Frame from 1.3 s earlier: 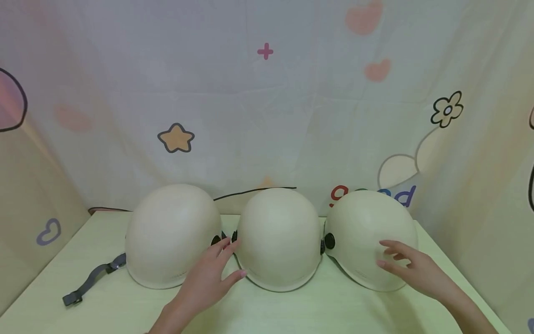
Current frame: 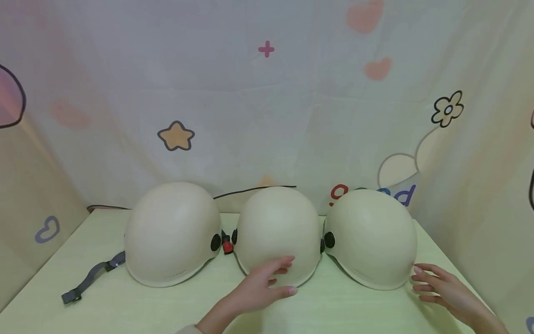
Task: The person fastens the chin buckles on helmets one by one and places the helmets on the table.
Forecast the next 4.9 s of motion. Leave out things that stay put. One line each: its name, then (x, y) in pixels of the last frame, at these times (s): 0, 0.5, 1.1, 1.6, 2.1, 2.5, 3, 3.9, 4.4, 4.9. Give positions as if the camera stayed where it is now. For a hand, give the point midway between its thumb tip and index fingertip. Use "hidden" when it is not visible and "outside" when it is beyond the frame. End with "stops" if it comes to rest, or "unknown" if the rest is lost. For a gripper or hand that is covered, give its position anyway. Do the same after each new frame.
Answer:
left hand: (296, 264) (317, 265) (329, 267) (336, 263) (345, 261) (350, 257) (350, 258) (349, 248) (346, 242) (348, 239)
right hand: (407, 263) (408, 261) (407, 259) (406, 258) (407, 259) (404, 259) (407, 260) (413, 243) (408, 233) (410, 233)

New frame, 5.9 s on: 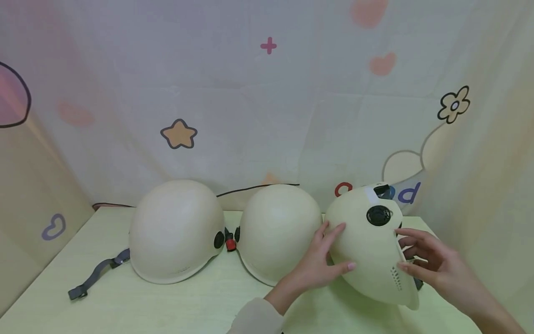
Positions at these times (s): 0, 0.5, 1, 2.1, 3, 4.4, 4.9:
cream helmet with chin strap: (370, 244) (369, 243) (369, 244) (381, 248) (389, 259) stops
left hand: (347, 237) (345, 236) (344, 238) (349, 237) (338, 243) (332, 247) (335, 252)
right hand: (392, 243) (396, 254) (395, 257) (385, 275) (423, 235) (449, 223) (457, 220)

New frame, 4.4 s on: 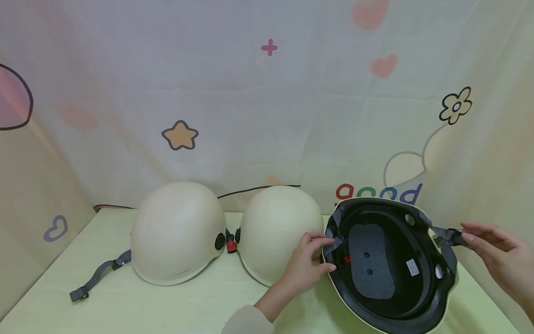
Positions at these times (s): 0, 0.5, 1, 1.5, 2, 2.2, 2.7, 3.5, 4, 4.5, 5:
right hand: (451, 225) (459, 221) (446, 223) (416, 253) (417, 258) (431, 249) (429, 236) (424, 245) (425, 240) (420, 240) (404, 241)

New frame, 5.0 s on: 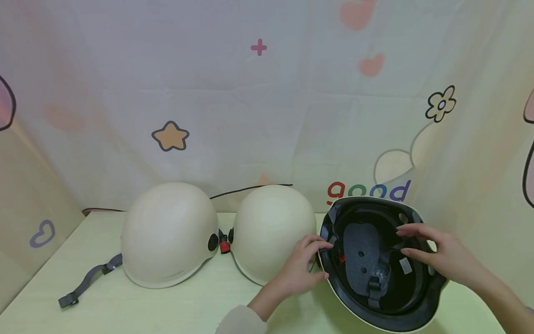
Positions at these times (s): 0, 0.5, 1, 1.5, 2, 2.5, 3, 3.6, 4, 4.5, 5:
right hand: (394, 237) (405, 244) (409, 242) (408, 242) (412, 248) (449, 227) (465, 234) (440, 246) (429, 249) (466, 233) (449, 246)

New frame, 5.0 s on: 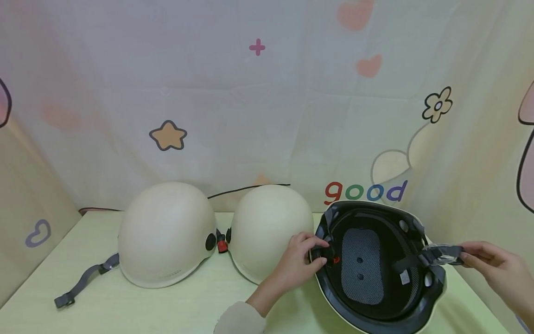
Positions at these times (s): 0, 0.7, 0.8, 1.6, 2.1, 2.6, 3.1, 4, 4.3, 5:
right hand: (445, 246) (464, 239) (465, 240) (454, 235) (428, 243) (425, 242) (425, 242) (420, 244) (420, 244) (421, 238)

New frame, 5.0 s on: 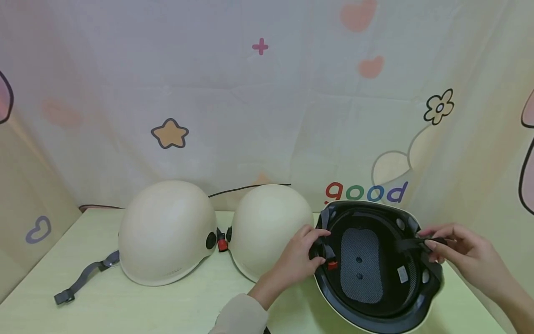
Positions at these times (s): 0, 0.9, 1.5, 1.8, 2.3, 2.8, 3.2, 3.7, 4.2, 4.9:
right hand: (421, 240) (408, 248) (406, 249) (406, 249) (404, 248) (404, 251) (403, 252) (399, 249) (394, 252) (392, 251)

